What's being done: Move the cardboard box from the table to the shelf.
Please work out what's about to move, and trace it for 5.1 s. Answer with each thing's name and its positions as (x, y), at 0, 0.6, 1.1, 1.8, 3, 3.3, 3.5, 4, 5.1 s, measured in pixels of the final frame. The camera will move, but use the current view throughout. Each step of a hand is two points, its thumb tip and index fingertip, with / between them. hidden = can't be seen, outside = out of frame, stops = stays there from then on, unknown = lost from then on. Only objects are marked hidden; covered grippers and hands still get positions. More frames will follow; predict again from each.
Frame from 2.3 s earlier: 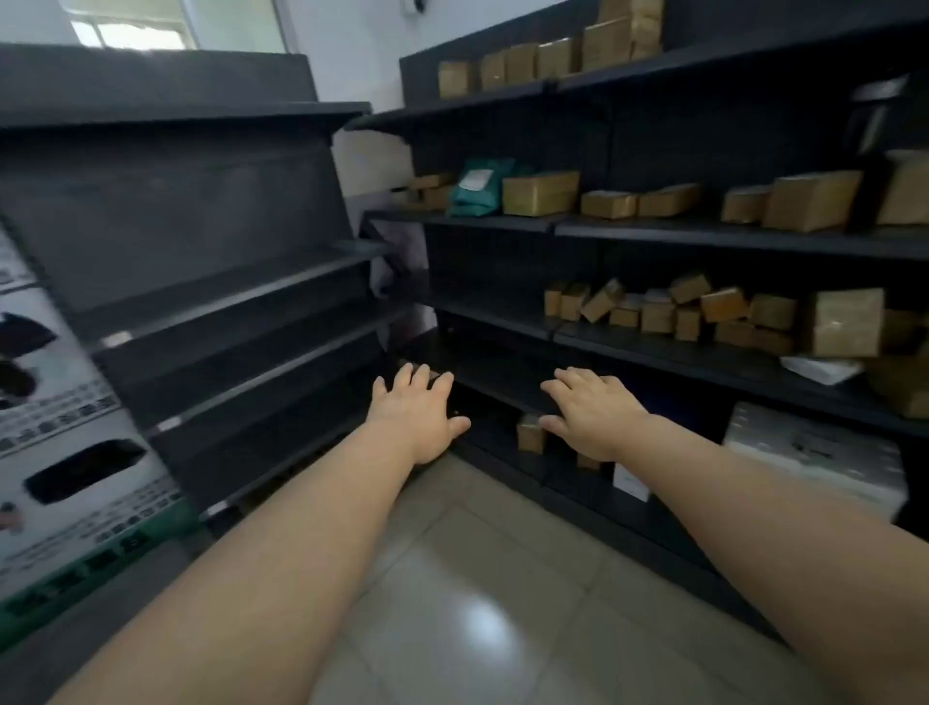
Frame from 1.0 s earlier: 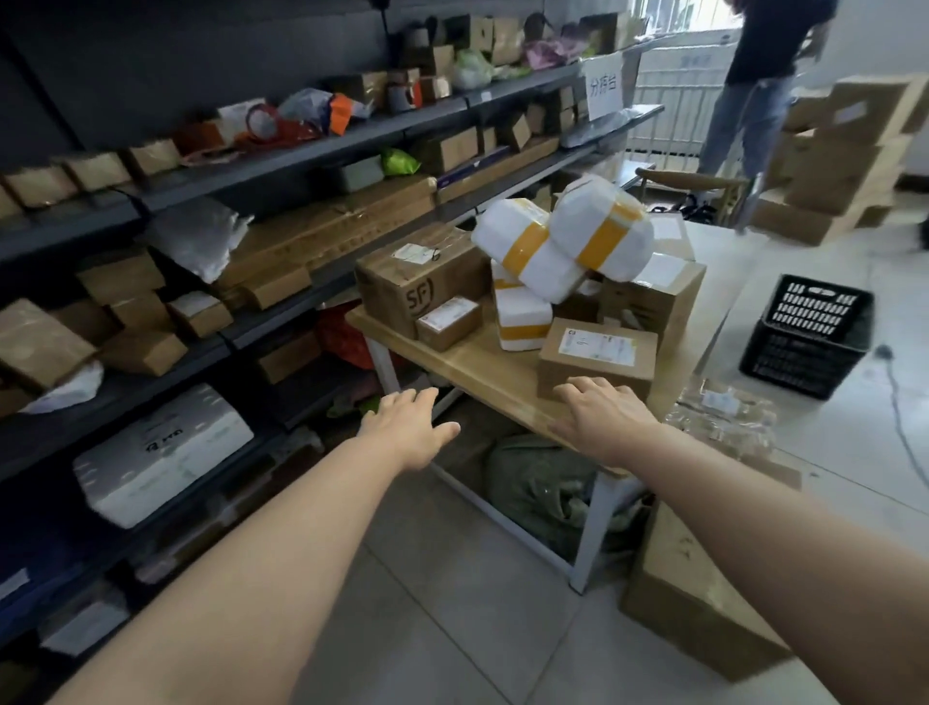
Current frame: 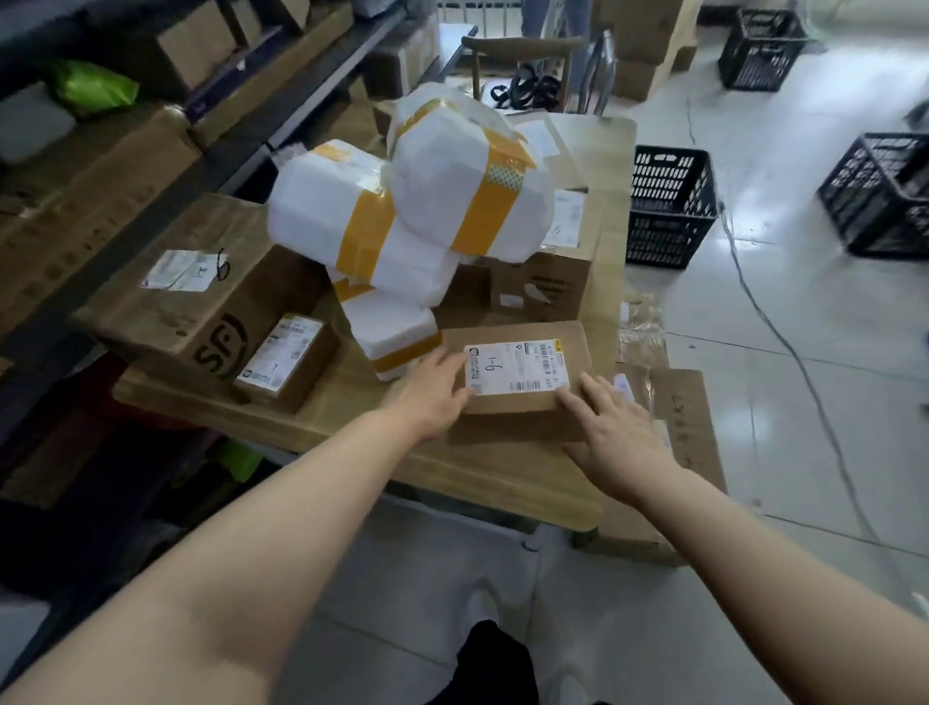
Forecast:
cardboard box with white label: (517, 381) (531, 390) (537, 394) (408, 524) hidden hidden hidden hidden hidden
left hand: (470, 385)/(464, 346) (485, 387)/(461, 383) (484, 398)/(474, 375) (362, 596)/(326, 553) unknown
right hand: (560, 439)/(560, 378) (577, 387)/(576, 357) (579, 391)/(604, 336) (437, 483)/(425, 398) unknown

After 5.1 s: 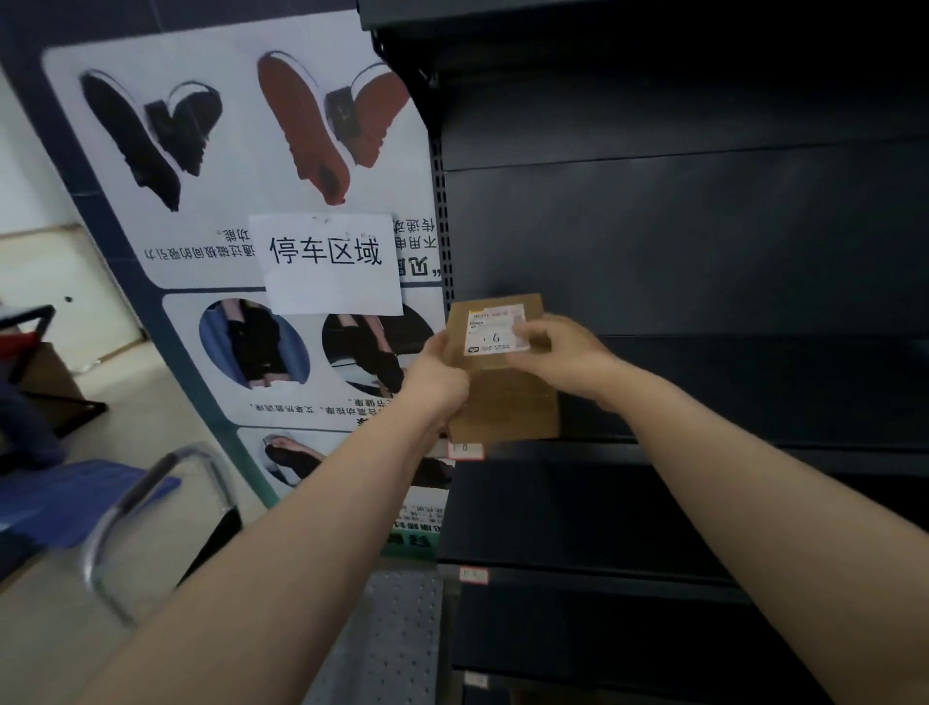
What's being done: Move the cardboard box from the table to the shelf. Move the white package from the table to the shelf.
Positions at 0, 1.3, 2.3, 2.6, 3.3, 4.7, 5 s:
cardboard box with white label: (501, 366) (476, 382) hidden hidden hidden hidden hidden
left hand: (466, 374)/(452, 330) (549, 522)/(556, 473) unknown
right hand: (504, 357)/(513, 322) (631, 571)/(654, 514) unknown

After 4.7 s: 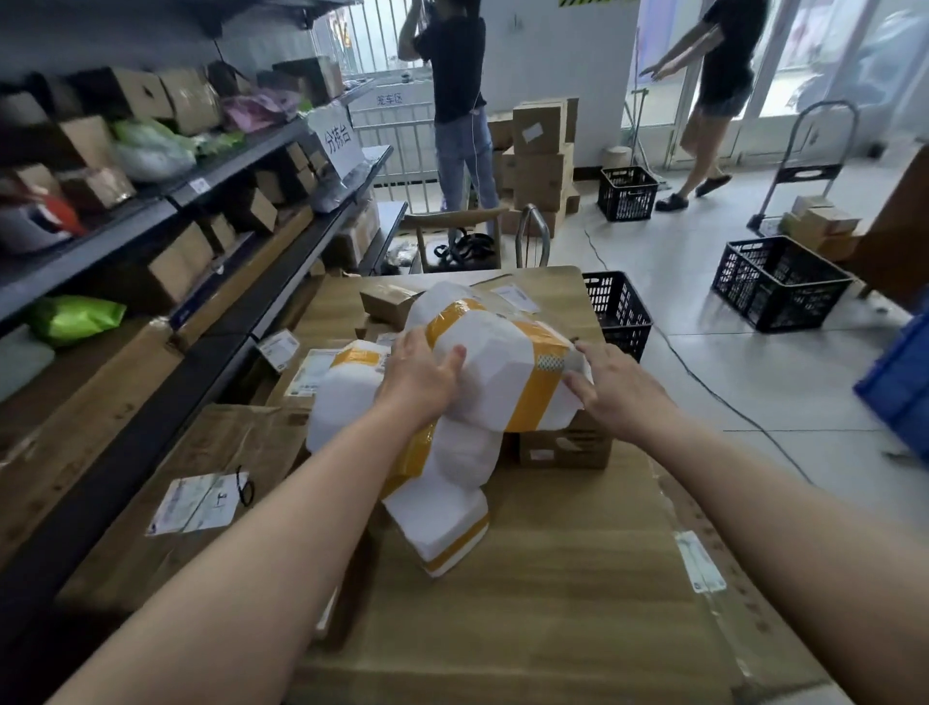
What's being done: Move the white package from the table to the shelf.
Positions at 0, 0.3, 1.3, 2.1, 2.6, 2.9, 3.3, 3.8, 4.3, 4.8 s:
white package with yellow tape: (496, 360) (494, 355) (609, 408) (637, 563) (606, 586) (605, 587) outside outside hidden hidden
left hand: (458, 339)/(419, 321) (467, 320)/(431, 316) (603, 406)/(519, 380) (646, 634)/(546, 564) (580, 638)/(522, 586) (575, 648)/(522, 593) outside outside unknown
right hand: (562, 368)/(575, 338) (545, 340)/(557, 330) (667, 433)/(645, 381) (699, 644)/(696, 556) (659, 633)/(636, 538) (675, 687)/(637, 546) outside/(572, 645) outside unknown

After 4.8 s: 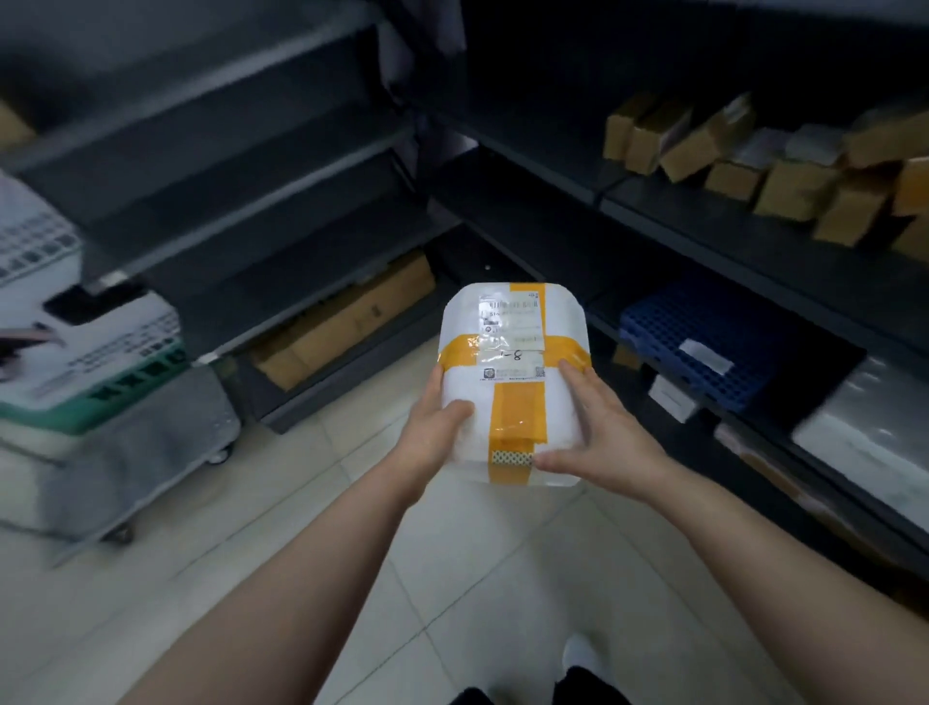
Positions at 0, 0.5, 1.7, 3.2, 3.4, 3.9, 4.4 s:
white package with yellow tape: (512, 381) (322, 349) (158, 318) (182, 308) stops
left hand: (472, 399)/(465, 354) (296, 383)/(274, 352) (152, 343)/(145, 330) (167, 315)/(153, 318) (177, 331)/(165, 336) (169, 318)/(173, 318) (221, 317)/(236, 309)
right hand: (532, 461)/(568, 352) (363, 400)/(361, 313) (187, 345)/(198, 303) (211, 310)/(207, 280) (220, 321)/(224, 297) (209, 321)/(225, 309) (252, 348)/(284, 335)

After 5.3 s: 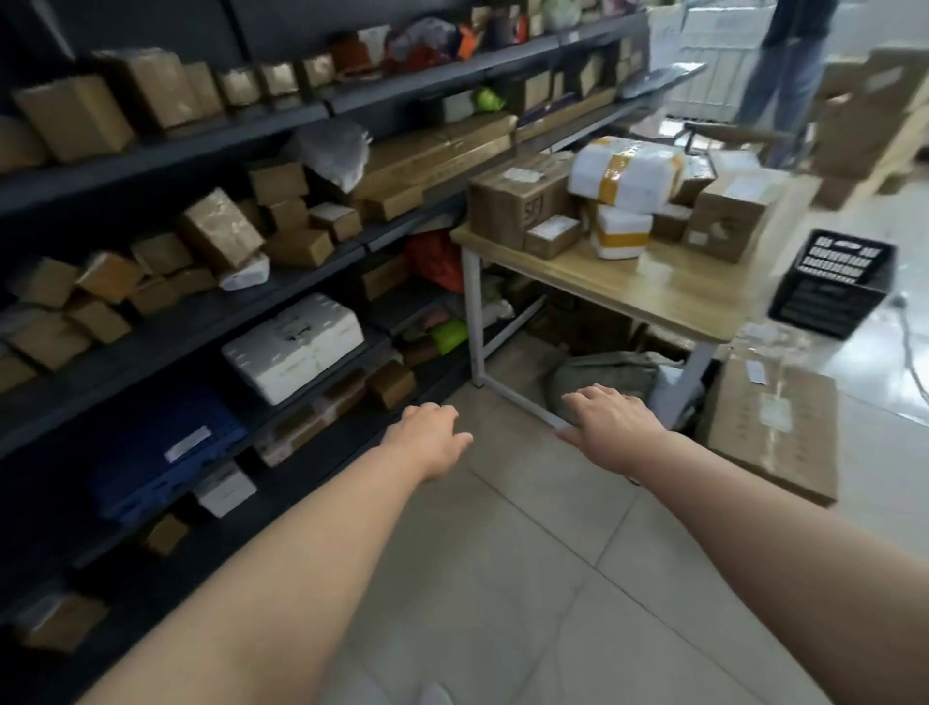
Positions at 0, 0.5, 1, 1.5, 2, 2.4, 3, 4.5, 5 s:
white package with yellow tape: (626, 173) (626, 173) (626, 173) (626, 173) (625, 172) (623, 181) (629, 184) (697, 285) (685, 283)
left hand: (469, 431)/(453, 413) (555, 294)/(548, 283) (586, 233)/(580, 224) (626, 177)/(614, 175) (605, 161)/(594, 148) (606, 147)/(593, 135) (622, 139)/(610, 132) (675, 250)/(659, 233) (669, 251)/(650, 244)
right hand: (553, 425)/(562, 398) (612, 307)/(628, 291) (635, 248)/(652, 238) (671, 179)/(681, 171) (657, 158)/(671, 147) (641, 155)/(663, 141) (640, 174)/(667, 146) (721, 286)/(735, 257) (711, 264)/(725, 252)

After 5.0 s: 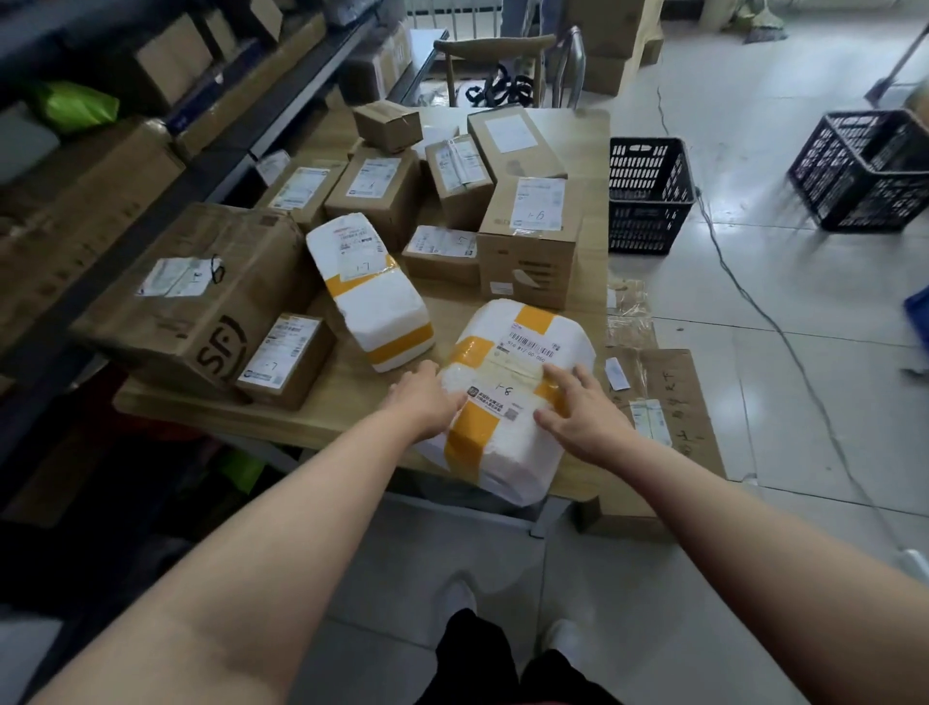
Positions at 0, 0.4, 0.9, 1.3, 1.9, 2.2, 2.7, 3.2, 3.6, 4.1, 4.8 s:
white package with yellow tape: (507, 398) (510, 396) (503, 390) (471, 405) (298, 702) outside hidden hidden hidden hidden hidden
left hand: (464, 389)/(434, 366) (467, 387)/(450, 354) (455, 393)/(437, 357) (436, 433)/(389, 397) outside outside unknown
right hand: (533, 406)/(546, 360) (512, 426)/(540, 362) (506, 419)/(527, 356) (497, 457)/(497, 366) outside/(279, 666) outside unknown

